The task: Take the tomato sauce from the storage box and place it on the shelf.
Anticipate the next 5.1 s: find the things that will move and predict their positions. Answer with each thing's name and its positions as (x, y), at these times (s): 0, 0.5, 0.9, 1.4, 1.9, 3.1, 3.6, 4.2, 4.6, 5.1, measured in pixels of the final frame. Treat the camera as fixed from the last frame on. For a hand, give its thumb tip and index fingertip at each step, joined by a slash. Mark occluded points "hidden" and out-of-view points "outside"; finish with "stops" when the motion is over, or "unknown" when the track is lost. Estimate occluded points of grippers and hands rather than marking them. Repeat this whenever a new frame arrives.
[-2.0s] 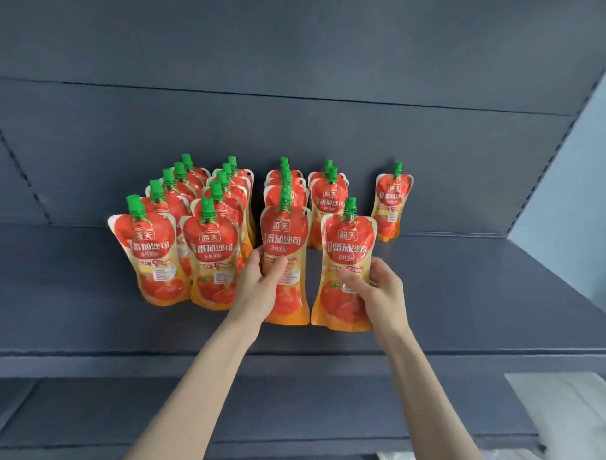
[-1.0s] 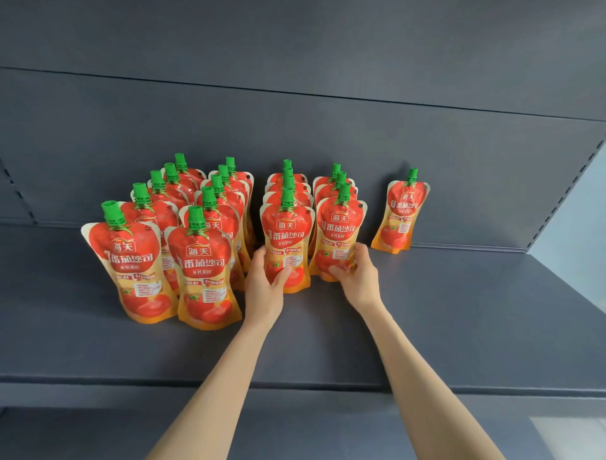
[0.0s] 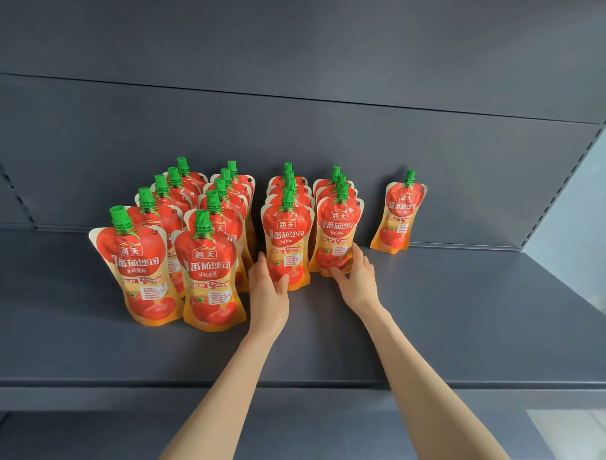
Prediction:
red tomato sauce pouch: (287, 243) (287, 227) stops
red tomato sauce pouch: hidden hidden hidden outside outside outside outside outside (292, 344) (285, 282)
red tomato sauce pouch: hidden hidden hidden hidden outside outside outside outside (397, 367) (352, 288)
left hand: (286, 272)/(262, 250) (368, 333)/(372, 320) outside outside outside outside outside outside (300, 333)/(283, 308) (294, 290)/(278, 267)
right hand: (332, 264)/(351, 243) (427, 341)/(427, 333) outside outside outside outside outside outside (391, 325)/(384, 313) (346, 271)/(351, 253)

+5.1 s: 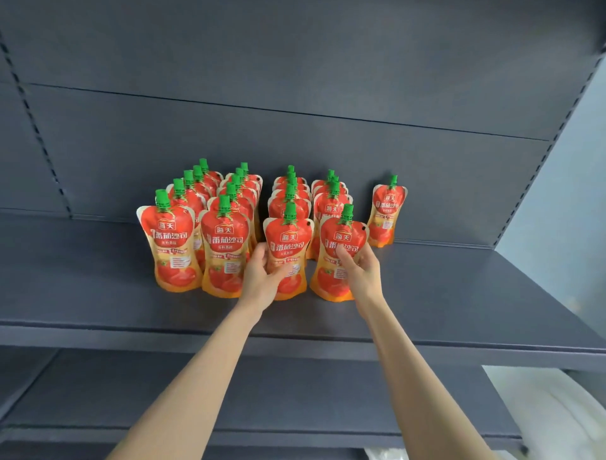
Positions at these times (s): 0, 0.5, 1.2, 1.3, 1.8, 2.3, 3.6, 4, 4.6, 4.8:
red tomato sauce pouch: (339, 258) (339, 250) (333, 240) (332, 239) (335, 222) stops
left hand: (293, 263)/(281, 244) (290, 271)/(275, 254) (288, 271)/(275, 254) (288, 271)/(273, 253) (290, 302)/(276, 280) (455, 449)/(458, 439) outside outside outside outside
right hand: (335, 247)/(340, 233) (331, 268)/(345, 254) (329, 259)/(340, 248) (328, 259)/(340, 250) (345, 285)/(349, 277) outside/(506, 456) outside outside outside outside

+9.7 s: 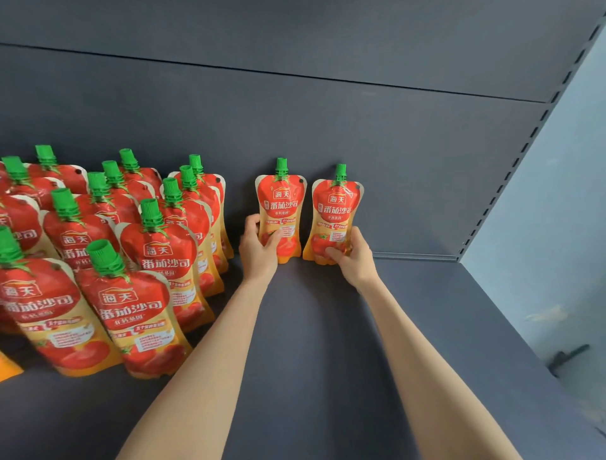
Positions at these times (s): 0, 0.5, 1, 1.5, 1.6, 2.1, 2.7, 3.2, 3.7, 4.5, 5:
red tomato sauce pouch: (281, 215) (273, 215) (272, 195) stops
red tomato sauce pouch: (332, 220) (329, 219) (329, 200) stops
left hand: (281, 228)/(266, 218) (273, 225)/(257, 214) (295, 257)/(285, 236) outside outside outside outside outside outside unknown
right hand: (327, 245)/(336, 231) (324, 245)/(334, 231) (350, 264)/(354, 251) outside outside outside outside outside outside outside outside

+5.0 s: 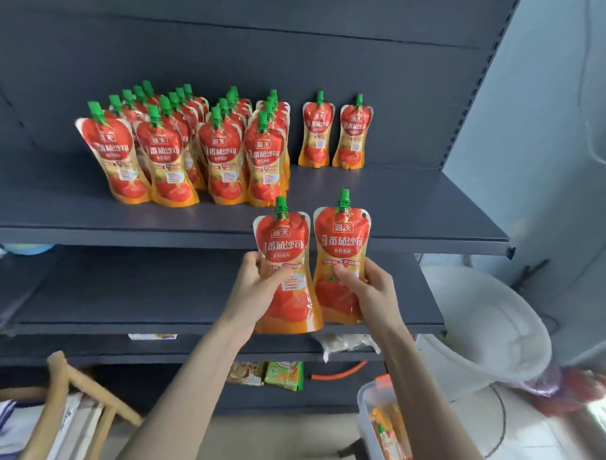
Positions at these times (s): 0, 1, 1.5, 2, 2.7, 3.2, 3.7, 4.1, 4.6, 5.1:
red tomato sauce pouch: (285, 271) (326, 139) (323, 141) (320, 138) stops
red tomato sauce pouch: (340, 264) (357, 142) (355, 144) (354, 143) (354, 138) stops
left hand: (294, 265)/(278, 255) (328, 143)/(322, 138) (327, 157)/(313, 147) (325, 153)/(308, 145) (325, 161)/(314, 149) (374, 257)/(377, 251) (422, 423)/(421, 418) outside/(432, 456) (400, 450)/(384, 449) (394, 443)/(381, 445)
right hand: (335, 266)/(334, 263) (353, 145)/(359, 141) (346, 165)/(358, 151) (349, 164)/(358, 151) (358, 160)/(363, 150) (413, 261)/(410, 254) (460, 432)/(454, 424) outside/(458, 455) (431, 449)/(427, 442) (408, 434)/(414, 434)

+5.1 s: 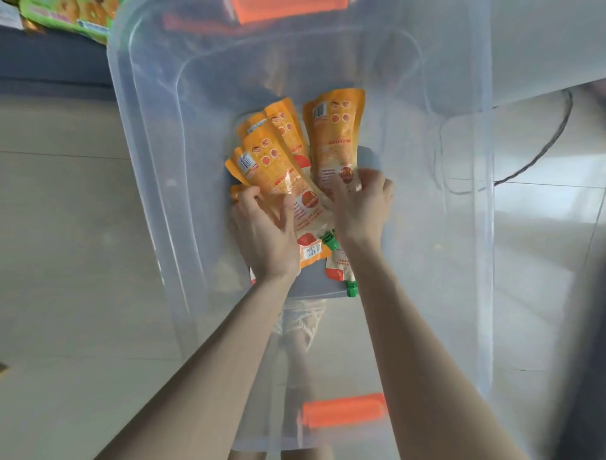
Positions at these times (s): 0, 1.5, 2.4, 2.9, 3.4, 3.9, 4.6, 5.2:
red tomato sauce pouch: (282, 182) (289, 256) (293, 309) (310, 368) hidden hidden hidden hidden
red tomato sauce pouch: (334, 144) (351, 269) (328, 332) outside hidden hidden hidden hidden
left hand: (288, 191)/(261, 190) (284, 228)/(262, 200) (288, 279)/(281, 273) (328, 344)/(286, 332) unknown
right hand: (336, 175)/(354, 173) (359, 247)/(334, 248) (318, 296)/(299, 293) (421, 378)/(345, 434) unknown

